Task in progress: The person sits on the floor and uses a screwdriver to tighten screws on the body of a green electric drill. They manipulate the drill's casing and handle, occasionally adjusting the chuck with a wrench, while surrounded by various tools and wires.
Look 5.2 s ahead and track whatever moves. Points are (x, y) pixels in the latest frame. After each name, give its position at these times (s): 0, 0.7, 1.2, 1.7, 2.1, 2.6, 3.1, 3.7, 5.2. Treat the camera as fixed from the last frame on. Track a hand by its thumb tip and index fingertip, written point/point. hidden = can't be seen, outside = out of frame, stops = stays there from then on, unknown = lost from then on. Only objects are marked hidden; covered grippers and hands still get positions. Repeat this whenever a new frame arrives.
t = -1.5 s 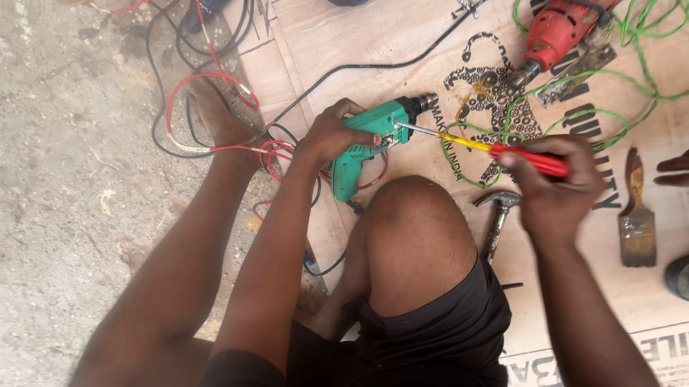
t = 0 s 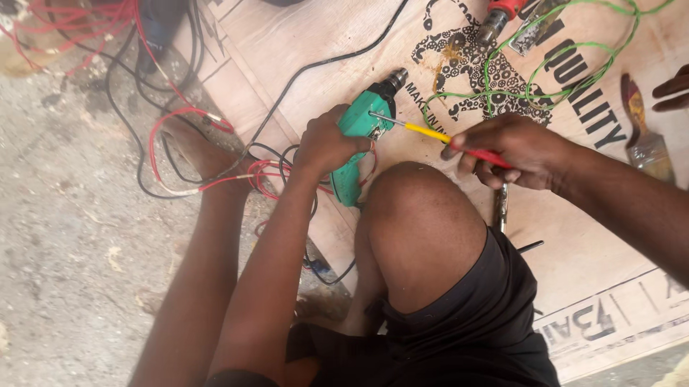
green electric drill: (362, 121) (360, 127) (356, 127) (344, 140) (340, 137) (343, 135) (339, 136) (337, 131) (330, 134)
red and yellow screwdriver: (447, 140) (430, 127) (431, 131) (406, 120) (384, 111) (355, 100) (355, 100) (329, 96) (321, 63)
left hand: (369, 144)/(350, 107) (369, 147)/(355, 117) (365, 148)/(353, 118) (349, 141)/(344, 116) (347, 141)/(341, 116) (343, 142)/(336, 116) (345, 144)/(336, 115) (343, 111)/(338, 81) (341, 86)/(323, 62)
right hand: (452, 139)/(448, 147) (459, 149)/(441, 127) (443, 143)/(431, 114) (398, 119)/(397, 106) (387, 92)/(383, 84) (392, 93)/(374, 77) (398, 97)/(367, 82) (352, 95)/(328, 73) (308, 78)/(320, 41)

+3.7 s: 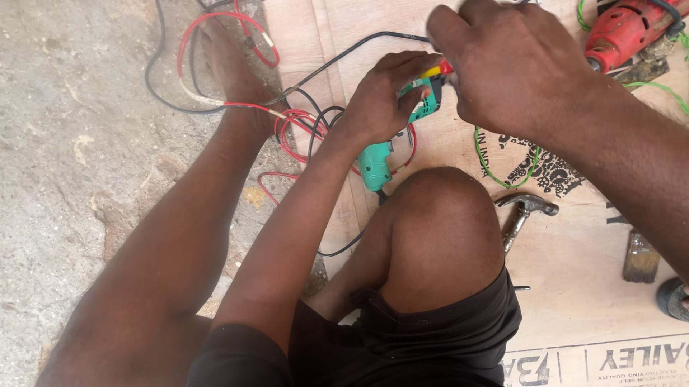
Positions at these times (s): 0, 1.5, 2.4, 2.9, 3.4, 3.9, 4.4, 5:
green electric drill: (407, 110) (400, 110) (383, 122) (370, 127) (367, 128) (357, 130) (359, 132) (374, 157)
red and yellow screwdriver: (440, 69) (445, 31) (425, 61) (384, 99) (369, 102) (369, 108) (371, 112) (377, 122)
left hand: (422, 92)/(434, 59) (435, 65)/(428, 32) (418, 81)/(422, 73) (387, 124)/(393, 117) (372, 123)/(384, 108) (370, 128)/(375, 104) (365, 131)/(378, 112) (370, 136)/(367, 105)
right hand: (464, 78)/(454, 44) (424, 40)/(457, 7) (432, 46)/(446, 22) (374, 95)/(390, 69) (365, 103)/(372, 80) (355, 118)/(356, 63) (363, 120)/(349, 69) (362, 133)/(351, 69)

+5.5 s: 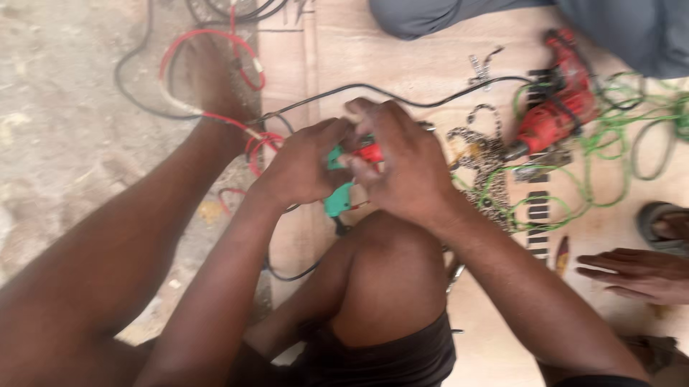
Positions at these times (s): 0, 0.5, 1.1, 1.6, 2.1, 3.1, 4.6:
green electric drill: (340, 177) (348, 174) (349, 172) (353, 171) (365, 146) (344, 147) (353, 161)
red and yellow screwdriver: (366, 154) (393, 149) (376, 146) (400, 140) (457, 169) hidden (405, 211)
left hand: (348, 171)/(347, 144) (339, 167)/(360, 145) (345, 166)/(358, 144) (351, 157)/(343, 150) (358, 189)/(328, 165) (316, 175)/(323, 160) (332, 171)/(352, 178)
right hand: (349, 163)/(349, 105) (350, 162)/(358, 104) (347, 163)/(354, 113) (359, 157)/(359, 116) (447, 184)/(449, 154) (365, 171)/(326, 148) (366, 169)/(341, 159)

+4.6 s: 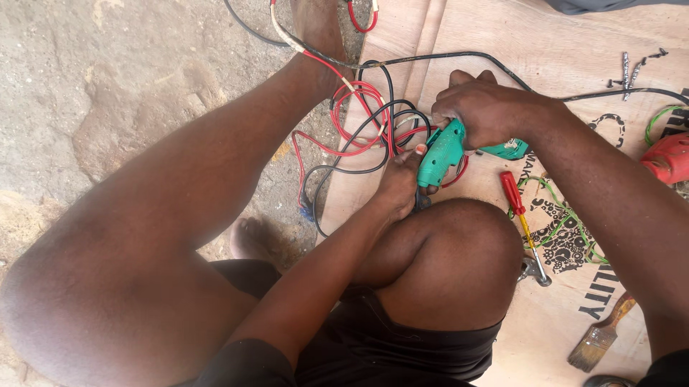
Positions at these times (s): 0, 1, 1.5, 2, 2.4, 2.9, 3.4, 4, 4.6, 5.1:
green electric drill: (452, 140) (464, 126) (455, 144) (451, 153) (450, 154) (454, 154) (456, 155) (449, 159) (456, 155) (454, 150)
left hand: (422, 144)/(440, 157) (416, 149)/(424, 155) (443, 104)/(451, 129) (440, 118)/(453, 149) (444, 117)/(450, 151) (441, 118)/(449, 150) (441, 120)/(445, 150) (435, 121)/(433, 144) (438, 118)/(444, 143) (439, 118)/(444, 135)
right hand: (467, 154)/(443, 135) (470, 154)/(487, 90) (450, 179)/(471, 110) (452, 186)/(471, 125) (455, 181)/(470, 117) (453, 184)/(467, 123) (458, 180)/(474, 121) (464, 180)/(481, 122) (568, 224)/(585, 211) (547, 234)/(562, 219)

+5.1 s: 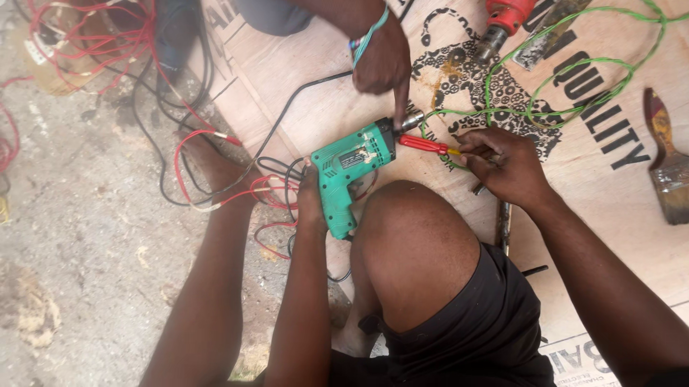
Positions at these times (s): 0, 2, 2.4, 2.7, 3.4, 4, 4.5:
green electric drill: (348, 163) (368, 242) (379, 265) (387, 275) (395, 274) (406, 274) (402, 273)
red and yellow screwdriver: (447, 151) hidden (577, 206) (564, 252) (565, 264) (570, 278) (547, 310)
left hand: (309, 160)/(333, 160) (378, 278)/(365, 209) (378, 299)/(376, 225) (372, 299)/(380, 238) (385, 299)/(380, 236) (385, 293)/(386, 253) (372, 285)/(381, 254)

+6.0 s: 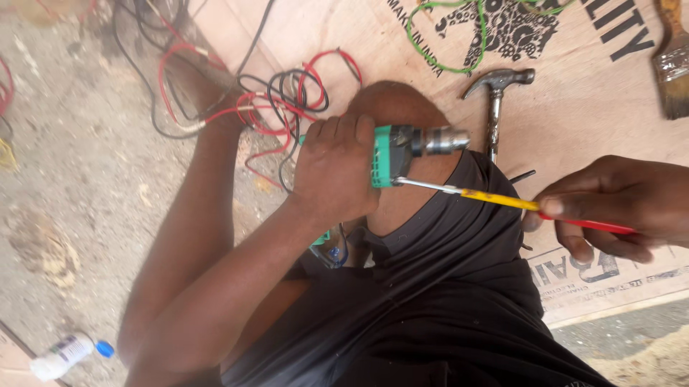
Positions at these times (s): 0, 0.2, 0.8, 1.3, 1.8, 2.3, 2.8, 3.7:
red and yellow screwdriver: (527, 205) (528, 183) (541, 187) (540, 186) (540, 183) (535, 192) (531, 199) (536, 189)
right hand: (548, 206)/(541, 205) (553, 202)/(532, 170) (547, 207)/(533, 178) (555, 199)/(549, 177) (556, 175)/(555, 176) (559, 195)/(550, 181) (558, 193)/(552, 195) (564, 204)/(555, 181)

